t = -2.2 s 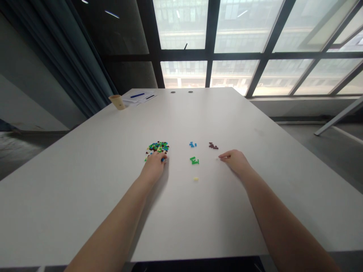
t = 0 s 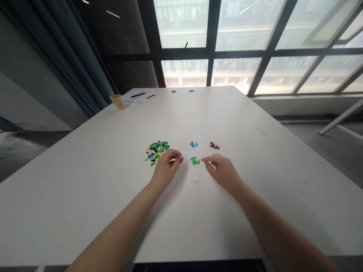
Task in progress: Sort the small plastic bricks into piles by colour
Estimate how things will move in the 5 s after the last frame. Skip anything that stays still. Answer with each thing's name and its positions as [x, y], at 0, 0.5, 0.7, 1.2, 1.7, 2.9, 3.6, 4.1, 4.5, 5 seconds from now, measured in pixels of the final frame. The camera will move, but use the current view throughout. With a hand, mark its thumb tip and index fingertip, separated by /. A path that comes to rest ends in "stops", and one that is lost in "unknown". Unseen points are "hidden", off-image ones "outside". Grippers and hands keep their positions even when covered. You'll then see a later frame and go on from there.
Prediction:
small blue brick: [181, 159] [192, 165] [192, 169] [209, 203] [208, 184] [201, 157] [195, 146] hidden hidden hidden
left hand: [182, 157]/[181, 158] [189, 167]/[195, 158] [190, 169]/[199, 161] [207, 198]/[212, 194] [207, 186]/[212, 186] [172, 151]/[173, 153] [167, 164]/[170, 163] [168, 162]/[171, 162] [192, 167]/[189, 161] [196, 170]/[194, 164]
right hand: [208, 163]/[200, 162] [194, 168]/[194, 167] [193, 169]/[195, 168] [211, 158]/[207, 158] [208, 158]/[206, 160] [203, 159]/[201, 157] [198, 147]/[196, 148] [208, 161]/[204, 160] [201, 167]/[197, 164] [198, 172]/[194, 170]

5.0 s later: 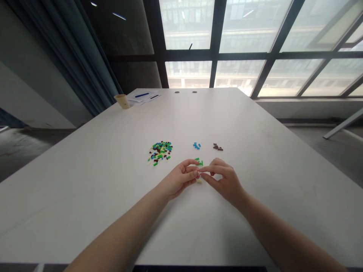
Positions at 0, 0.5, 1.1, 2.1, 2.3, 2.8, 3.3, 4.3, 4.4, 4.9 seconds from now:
small pale yellow brick: [199, 174] [200, 174] [228, 173] [202, 176] [201, 179] [200, 181] [200, 181] hidden hidden hidden
left hand: [200, 172]/[198, 166] [202, 172]/[199, 166] [175, 158]/[175, 157] [174, 157]/[175, 157] [166, 156]/[170, 155] [168, 157]/[171, 156] [168, 157]/[171, 156] [167, 159]/[169, 162] [171, 157]/[173, 159] [199, 172]/[197, 173]
right hand: [202, 174]/[199, 172] [203, 172]/[201, 173] [232, 173]/[228, 173] [209, 174]/[203, 176] [211, 174]/[202, 178] [211, 177]/[200, 181] [210, 177]/[199, 182] [215, 171]/[203, 172] [214, 170]/[203, 170] [203, 173]/[202, 172]

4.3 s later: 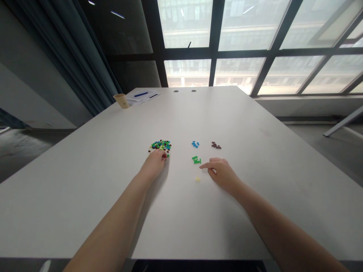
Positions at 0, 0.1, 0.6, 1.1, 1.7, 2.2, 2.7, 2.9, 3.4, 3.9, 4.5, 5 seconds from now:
small pale yellow brick: hidden hidden [196, 168] [196, 171] [202, 165] [201, 178] [200, 178] [200, 178] [200, 178] [200, 178] hidden hidden
left hand: [165, 157]/[167, 160] [169, 155]/[171, 157] [196, 169]/[194, 170] [195, 171]/[192, 170] [192, 165]/[187, 170] [168, 157]/[171, 158] [165, 156]/[169, 155] [164, 156]/[168, 156] [165, 156]/[170, 158] [167, 156]/[173, 154] [197, 166]/[193, 160] [198, 168]/[195, 165]
right hand: [212, 169]/[200, 170] [211, 168]/[200, 168] [199, 170]/[198, 169] [199, 171]/[198, 173] [204, 166]/[203, 167] [204, 177]/[202, 178] [206, 169]/[203, 169] [206, 169]/[202, 169] [206, 169]/[202, 169] [207, 168]/[204, 170] [206, 165]/[201, 163] [202, 171]/[197, 168]

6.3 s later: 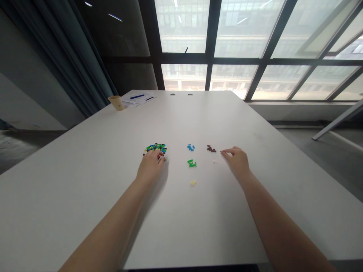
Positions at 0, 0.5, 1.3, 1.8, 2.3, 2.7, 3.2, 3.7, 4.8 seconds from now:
small brown brick: [221, 152] [219, 151] [215, 150] [214, 150] hidden hidden hidden hidden hidden
small green brick: hidden hidden [164, 160] [164, 160] [176, 162] [190, 164] [193, 170] [194, 170] [197, 164]
left hand: [165, 156]/[164, 157] [165, 159]/[165, 158] [159, 160]/[161, 160] [158, 160]/[161, 159] [165, 157]/[168, 158] [188, 167]/[192, 165] [191, 172]/[190, 169] [192, 172]/[191, 172] [158, 161]/[161, 161]
right hand: [223, 151]/[222, 152] [222, 152]/[221, 152] [222, 156]/[217, 151] [219, 156]/[214, 152] [215, 158]/[209, 156] [203, 166]/[198, 164] [197, 172]/[195, 170] [198, 171]/[196, 171] [200, 165]/[199, 166]

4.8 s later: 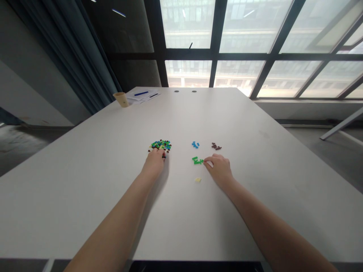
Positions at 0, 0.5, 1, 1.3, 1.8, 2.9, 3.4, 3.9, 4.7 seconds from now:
small green brick: hidden hidden [195, 174] [196, 173] [201, 168] [202, 169] [201, 169] [203, 166] [200, 165]
left hand: [162, 158]/[166, 157] [169, 159]/[173, 157] [192, 175]/[197, 171] [193, 173]/[196, 174] [200, 168]/[204, 168] [200, 168]/[205, 169] [200, 168]/[206, 170] [163, 151]/[165, 149] [165, 158]/[167, 159]
right hand: [205, 162]/[204, 163] [211, 160]/[207, 160] [209, 161]/[206, 162] [208, 162]/[206, 163] [204, 172]/[199, 164] [206, 170]/[199, 168] [206, 171]/[201, 169] [206, 167]/[204, 167] [210, 162]/[208, 164]

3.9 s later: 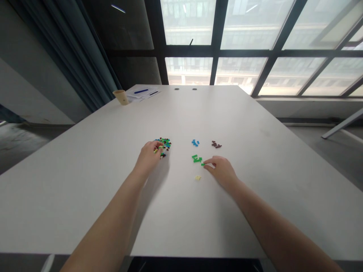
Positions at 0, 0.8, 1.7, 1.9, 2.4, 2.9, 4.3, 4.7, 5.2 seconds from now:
small brown brick: hidden hidden [170, 151] [188, 156] [198, 164] [199, 165] [222, 142] [224, 142] hidden
small dark green brick: hidden hidden hidden hidden hidden hidden hidden [166, 149] [199, 166]
left hand: [163, 148]/[164, 146] [164, 156]/[167, 156] [170, 151]/[171, 152] [188, 157]/[187, 155] [200, 166]/[198, 165] [200, 166]/[197, 166] [161, 155]/[163, 155] [168, 154]/[170, 151] [195, 166]/[200, 168]
right hand: [206, 165]/[203, 165] [210, 160]/[208, 162] [210, 160]/[208, 162] [208, 160]/[206, 161] [201, 166]/[199, 163] [203, 165]/[199, 164] [223, 143]/[221, 143] [228, 144]/[224, 144] [202, 169]/[198, 164]

